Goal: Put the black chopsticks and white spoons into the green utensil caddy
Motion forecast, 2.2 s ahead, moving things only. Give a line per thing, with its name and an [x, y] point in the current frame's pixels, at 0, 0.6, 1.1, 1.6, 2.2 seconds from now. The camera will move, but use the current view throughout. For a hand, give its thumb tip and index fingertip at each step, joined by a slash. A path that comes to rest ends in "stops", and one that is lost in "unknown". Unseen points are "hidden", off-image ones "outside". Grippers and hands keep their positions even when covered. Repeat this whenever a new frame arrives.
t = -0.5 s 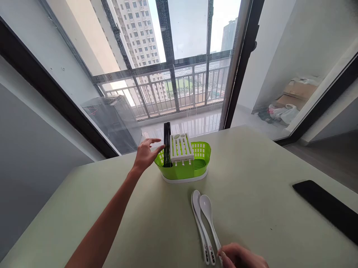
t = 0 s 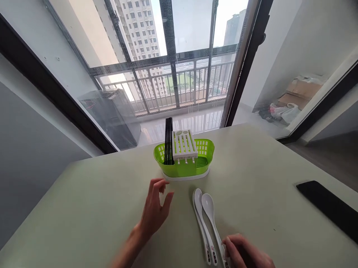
white spoon: [214, 226] [214, 226] [212, 227] [204, 204] [154, 155]
left hand: [168, 190]/[168, 185] [182, 201]/[184, 201] [182, 202]/[184, 204] stops

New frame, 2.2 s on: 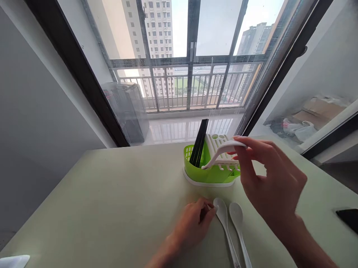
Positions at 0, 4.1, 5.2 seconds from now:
white spoon: [220, 150] [207, 164] hidden
white spoon: [227, 229] [192, 148] [193, 160]
left hand: [214, 209]/[215, 211] [180, 143]/[176, 140] [211, 218]/[207, 207]
right hand: [240, 150]/[236, 143] outside/[274, 263] outside

